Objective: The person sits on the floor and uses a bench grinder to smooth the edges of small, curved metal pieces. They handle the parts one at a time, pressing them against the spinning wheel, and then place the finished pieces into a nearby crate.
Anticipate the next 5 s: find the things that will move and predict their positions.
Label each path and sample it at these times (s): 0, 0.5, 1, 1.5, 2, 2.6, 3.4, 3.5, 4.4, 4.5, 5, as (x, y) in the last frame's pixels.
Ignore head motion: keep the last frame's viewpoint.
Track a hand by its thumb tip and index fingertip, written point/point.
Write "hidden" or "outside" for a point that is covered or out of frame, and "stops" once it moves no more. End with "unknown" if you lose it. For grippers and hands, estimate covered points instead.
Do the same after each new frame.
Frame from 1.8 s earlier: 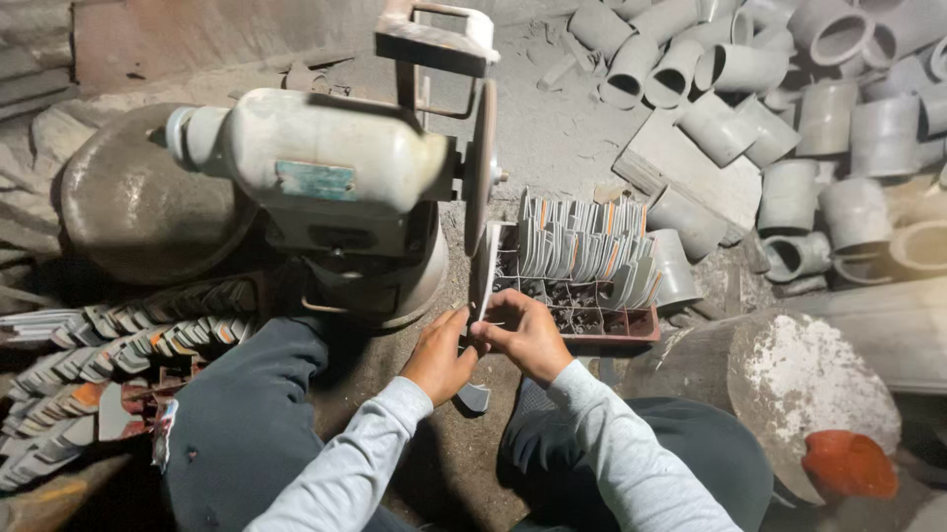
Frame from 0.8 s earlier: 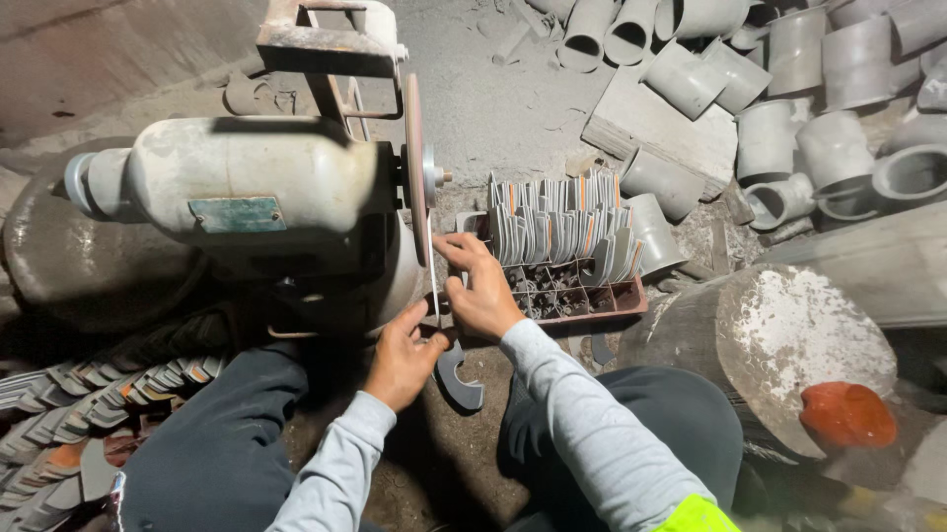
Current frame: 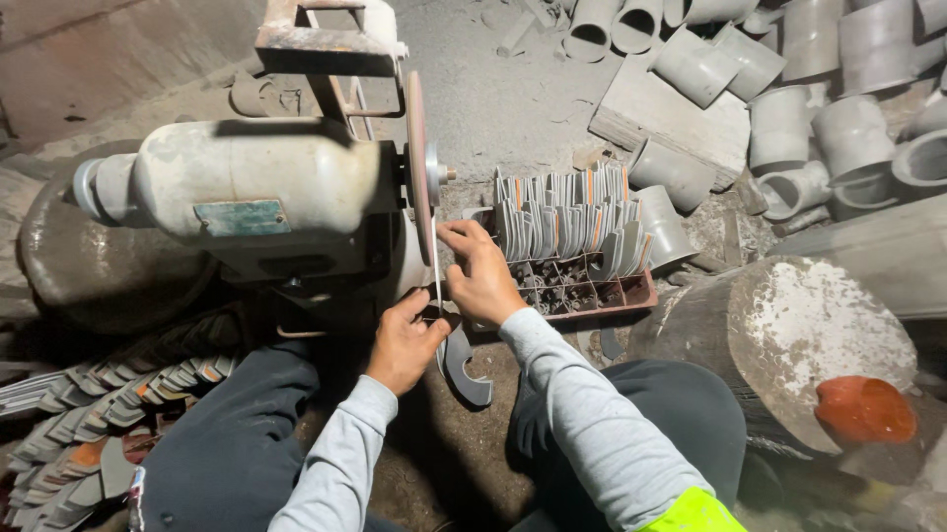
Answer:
light gray curved flat piece: (436, 273) (453, 333) (437, 370) (436, 369) (444, 329) (440, 263) (457, 283) (447, 275) (457, 320) (465, 321) (443, 269)
left hand: (448, 323)/(447, 297) (459, 402)/(430, 392) (438, 382)/(434, 404) (439, 377)/(431, 386) (446, 353)/(436, 336) (447, 314)/(448, 288) (455, 354)/(445, 315) (455, 334)/(457, 305) (494, 389)/(471, 348) (468, 379)/(446, 317) (461, 324)/(458, 289)
right hand: (457, 267)/(438, 228) (464, 333)/(466, 335) (445, 375)/(451, 378) (452, 365)/(455, 361) (469, 339)/(469, 348) (460, 264)/(446, 233) (479, 296)/(452, 272) (467, 283)/(449, 251) (496, 340)/(485, 313) (499, 328)/(490, 303) (463, 275)/(448, 237)

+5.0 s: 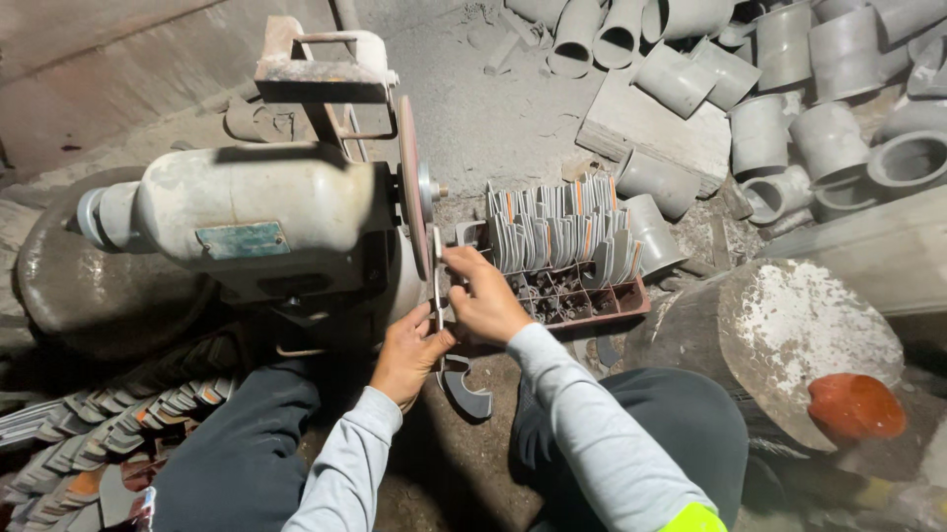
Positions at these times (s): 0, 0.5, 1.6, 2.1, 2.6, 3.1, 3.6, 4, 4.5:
light gray curved flat piece: (438, 281) (434, 300) (434, 388) (438, 407) (442, 424) stops
dark gray curved flat piece: (463, 393) (463, 393) (463, 393) (440, 359) (414, 392) (461, 369) (463, 285) (473, 332) (450, 280)
left hand: (458, 335)/(453, 300) (454, 355)/(451, 324) (424, 405)/(406, 339) (433, 422)/(421, 380) (431, 409)/(415, 366) (455, 379)/(466, 368) (451, 322)/(451, 306) (452, 375)/(429, 337) (439, 301)/(446, 299)
right hand: (457, 286)/(441, 249) (455, 309)/(434, 265) (459, 398)/(461, 389) (456, 400)/(467, 375) (461, 377)/(463, 360) (493, 319)/(469, 284) (462, 276)/(444, 231) (484, 320)/(457, 290) (452, 264)/(435, 219)

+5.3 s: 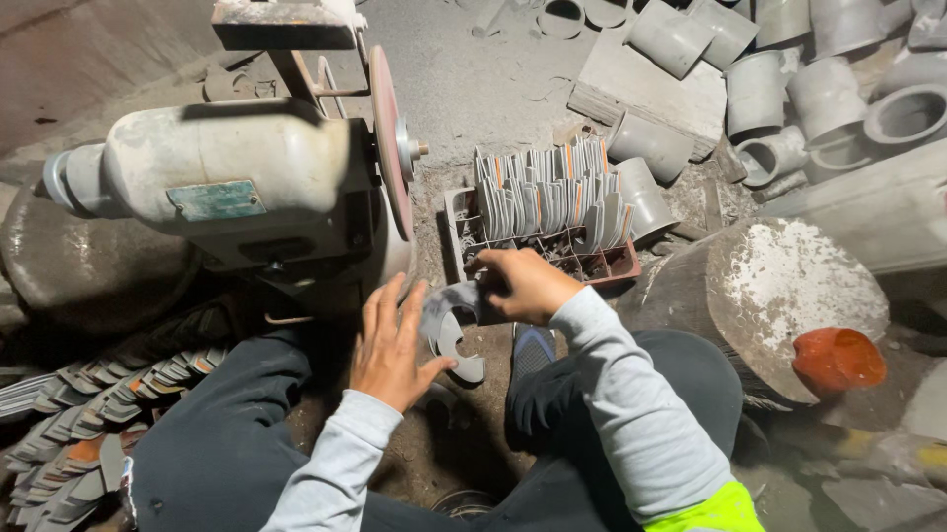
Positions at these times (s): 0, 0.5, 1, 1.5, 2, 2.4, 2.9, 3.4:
dark gray curved flat piece: (448, 303) (421, 240) (423, 278) (417, 239) (440, 297) (452, 260) (418, 247) (428, 247)
left hand: (450, 360)/(419, 291) (437, 278)/(438, 264) (450, 333)/(426, 293) (435, 278)/(438, 274) (452, 357)/(421, 299) (446, 327)/(426, 288) (430, 304)/(427, 278) (438, 314)/(427, 283)
right hand: (489, 297)/(472, 262) (445, 244)/(419, 203) (456, 282)/(419, 255) (436, 245)/(417, 211) (458, 300)/(431, 269) (444, 250)/(458, 246) (438, 253)/(413, 212) (446, 262)/(425, 227)

